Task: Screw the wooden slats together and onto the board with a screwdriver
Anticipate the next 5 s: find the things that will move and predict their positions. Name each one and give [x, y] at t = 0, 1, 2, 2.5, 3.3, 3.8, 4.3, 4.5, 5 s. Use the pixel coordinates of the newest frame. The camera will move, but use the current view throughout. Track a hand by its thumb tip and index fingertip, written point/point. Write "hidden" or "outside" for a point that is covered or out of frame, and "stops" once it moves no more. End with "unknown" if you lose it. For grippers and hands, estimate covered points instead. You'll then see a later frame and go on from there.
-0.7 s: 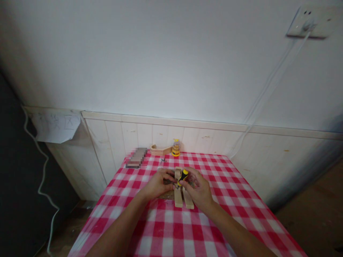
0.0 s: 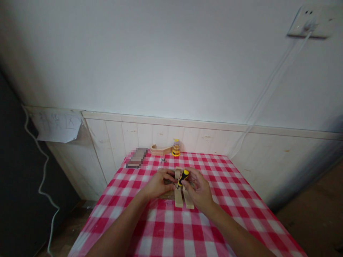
yellow and black screwdriver: [184, 176] [184, 176] [184, 176] [184, 176] [184, 176] [184, 176] [184, 176] [184, 176] [193, 169]
right hand: [184, 180]/[184, 168] [182, 179]/[183, 168] [184, 181]/[184, 169] [183, 180]/[184, 168] [182, 180]/[185, 169] [184, 180]/[184, 168] [183, 180]/[184, 169] [183, 180]/[185, 168] [191, 170]/[197, 160]

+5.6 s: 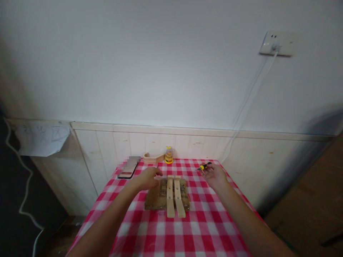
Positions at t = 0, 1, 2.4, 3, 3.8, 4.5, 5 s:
yellow and black screwdriver: [205, 166] [186, 172] [188, 180] [184, 183] stops
left hand: [157, 184]/[163, 177] [157, 200]/[157, 194] [162, 189]/[165, 187] [164, 186]/[170, 182] [168, 187]/[166, 189] stops
right hand: [205, 165]/[208, 164] [183, 175]/[183, 174] [185, 187]/[188, 186] [181, 191]/[179, 185] stops

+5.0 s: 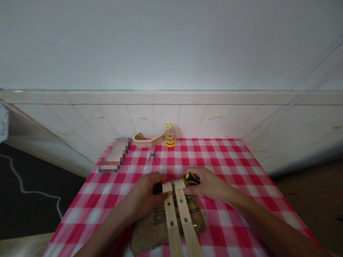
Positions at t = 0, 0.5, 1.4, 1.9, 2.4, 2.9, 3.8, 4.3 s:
left hand: [168, 192]/[165, 192] [167, 193]/[164, 192] [168, 192]/[164, 192] [168, 192]/[164, 192] [145, 170]/[148, 164] [146, 152]/[153, 155] [148, 154]/[149, 158] [147, 155]/[148, 158]

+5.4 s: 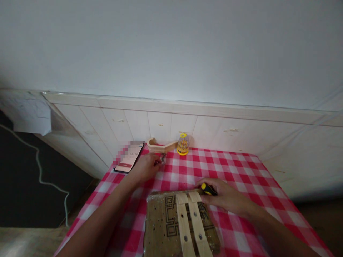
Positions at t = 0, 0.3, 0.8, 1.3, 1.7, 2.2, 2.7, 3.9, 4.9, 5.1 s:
yellow and black screwdriver: [208, 189] [209, 189] [208, 189] [208, 189] [208, 189] [216, 183] [210, 188] [207, 190] [205, 192] [205, 193]
small metal screw: hidden hidden hidden hidden hidden [167, 207] [179, 216] hidden [172, 203] [173, 201]
left hand: [159, 163]/[160, 166] [160, 165]/[161, 167] [162, 159]/[166, 156] [160, 159]/[165, 157] [154, 159]/[156, 162] [170, 222]/[171, 210] [178, 215]/[180, 220] [187, 231]/[186, 243] [172, 202]/[174, 206] [172, 199]/[175, 204]
right hand: [198, 198]/[196, 193] [199, 198]/[197, 193] [199, 199]/[197, 194] [200, 200]/[197, 194] [198, 200]/[198, 195] [205, 190]/[201, 182] [201, 194]/[201, 191] [198, 198]/[199, 198] [196, 202]/[193, 195] [195, 202]/[192, 196]

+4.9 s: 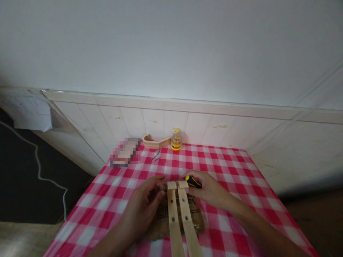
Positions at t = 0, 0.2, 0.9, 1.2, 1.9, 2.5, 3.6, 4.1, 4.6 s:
small metal screw: [163, 189] [164, 188] hidden hidden hidden [164, 194] [170, 199] stops
left hand: [163, 189]/[164, 192] [164, 187]/[166, 191] [164, 188]/[167, 189] [164, 188]/[166, 189] [164, 188]/[166, 188] [164, 194]/[167, 194] [167, 195]/[169, 199] [168, 195]/[171, 198] [168, 196]/[173, 198]

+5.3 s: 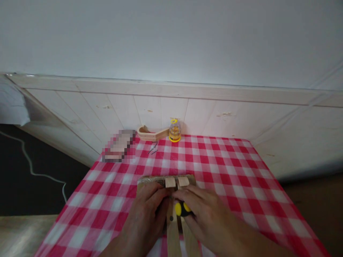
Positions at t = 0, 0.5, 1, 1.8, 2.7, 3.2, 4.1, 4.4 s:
yellow and black screwdriver: [182, 208] [179, 211] [183, 211] [183, 210] [178, 214] [180, 216] [176, 213] [176, 215]
left hand: [168, 194]/[176, 192] [168, 194]/[176, 196] [162, 191]/[169, 192] [163, 194]/[172, 199] [163, 194]/[173, 197] [163, 193]/[174, 193] [164, 194]/[178, 194] [164, 195]/[178, 195]
right hand: [187, 207]/[170, 200] [185, 205]/[168, 194] [185, 206]/[171, 195] [186, 206]/[168, 194] [179, 213]/[166, 202] [178, 211]/[167, 195] [181, 204]/[168, 192] [179, 211]/[165, 199]

